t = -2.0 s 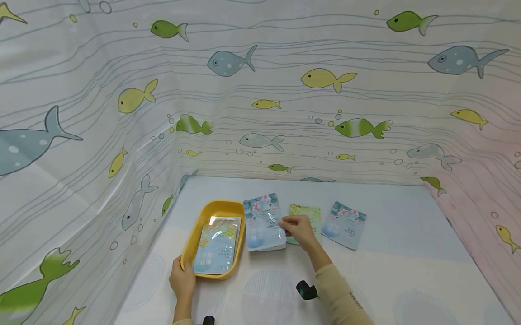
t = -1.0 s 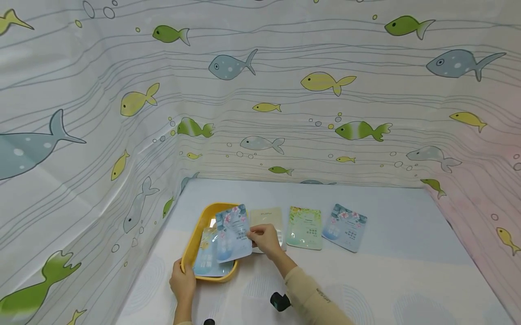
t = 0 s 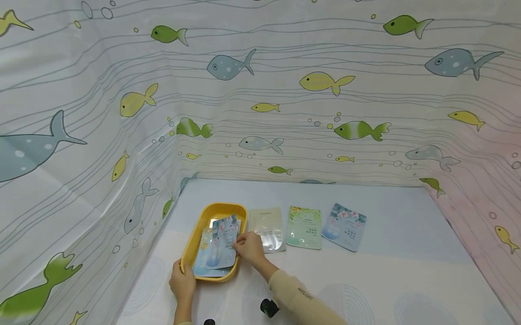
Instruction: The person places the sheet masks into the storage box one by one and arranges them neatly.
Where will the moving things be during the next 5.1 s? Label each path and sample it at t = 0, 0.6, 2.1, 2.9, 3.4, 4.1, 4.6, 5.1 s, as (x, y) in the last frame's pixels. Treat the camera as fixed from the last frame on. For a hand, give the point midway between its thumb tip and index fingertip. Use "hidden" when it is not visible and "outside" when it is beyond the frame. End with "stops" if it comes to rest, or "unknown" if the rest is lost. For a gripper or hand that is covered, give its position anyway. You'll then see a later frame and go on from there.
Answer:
blue floral sheet mask packet: (222, 243) (217, 247) (214, 252) stops
right hand: (229, 246) (225, 251) (260, 230) (283, 225) (309, 222) (347, 225) (358, 232) (356, 236)

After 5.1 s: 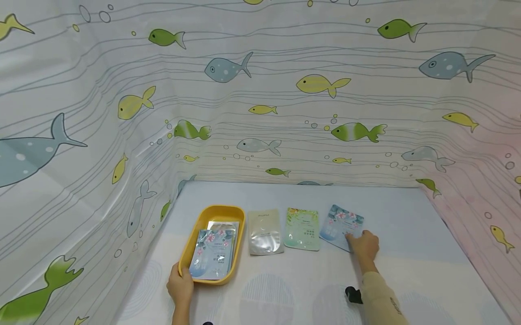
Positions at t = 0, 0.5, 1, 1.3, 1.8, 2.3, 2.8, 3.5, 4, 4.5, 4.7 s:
blue floral sheet mask packet: (342, 227) (342, 228) (342, 227) (342, 230) (343, 227) (338, 221) (325, 218) (302, 215) (277, 217) (255, 225) (250, 227)
right hand: (353, 237) (352, 239) (354, 240) (356, 240) (357, 235) (351, 230) (339, 224) (314, 220) (289, 221) (266, 226) (259, 228)

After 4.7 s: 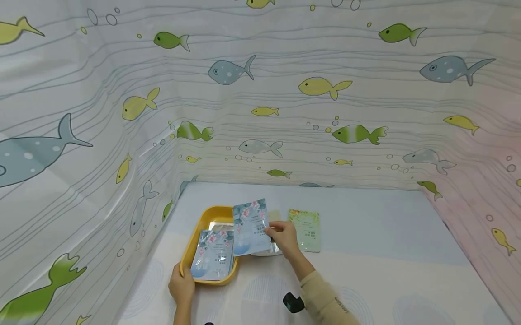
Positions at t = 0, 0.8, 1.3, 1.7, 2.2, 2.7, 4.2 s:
blue floral sheet mask packet: (252, 227) (227, 239) (220, 246) (216, 249) (213, 253) stops
right hand: (260, 229) (234, 241) (228, 244) (226, 248) (226, 249) (233, 243) (301, 226)

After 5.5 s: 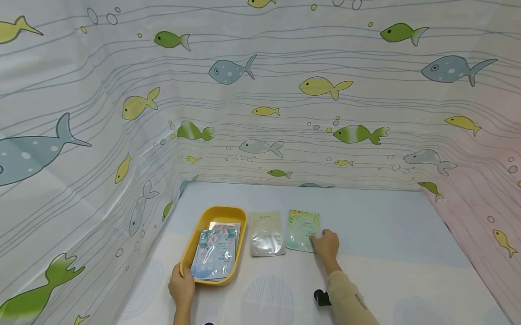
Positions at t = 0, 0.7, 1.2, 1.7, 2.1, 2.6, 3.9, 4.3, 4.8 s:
green sheet mask packet: (303, 231) (303, 231) (303, 231) (304, 229) (295, 223) (273, 225) (227, 243) (220, 246) (215, 252)
right hand: (314, 237) (314, 239) (315, 237) (316, 234) (307, 229) (285, 229) (235, 244) (229, 246) (225, 255)

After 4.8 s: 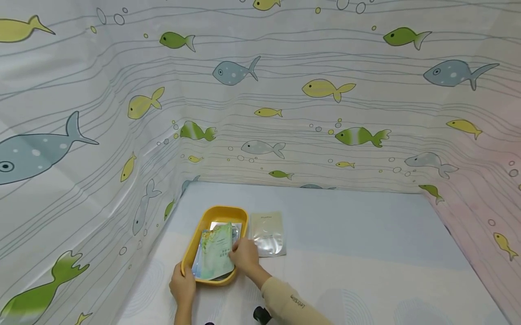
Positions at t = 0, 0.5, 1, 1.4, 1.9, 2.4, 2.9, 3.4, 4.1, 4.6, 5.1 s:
beige and silver sheet mask packet: (268, 234) (268, 234) (268, 234) (268, 234) (268, 234) (268, 234) (267, 232) (268, 232) (271, 227) (267, 223) (255, 222)
right hand: (226, 254) (225, 255) (234, 246) (255, 236) (269, 237) (274, 244) (276, 245) (276, 245) (279, 236) (276, 232) (265, 231)

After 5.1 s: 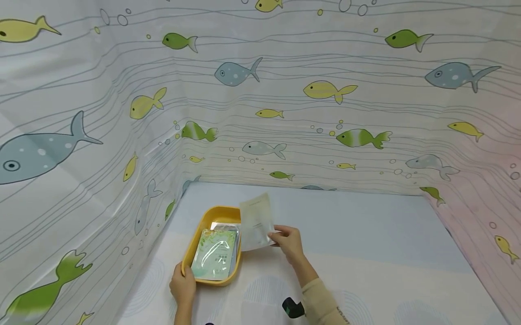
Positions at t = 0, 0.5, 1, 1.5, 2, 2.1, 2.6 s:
beige and silver sheet mask packet: (257, 222) (236, 236) (230, 242) (226, 241) (218, 244) (216, 245) hidden
right hand: (266, 232) (246, 245) (238, 252) (233, 251) (224, 256) (223, 260) unknown

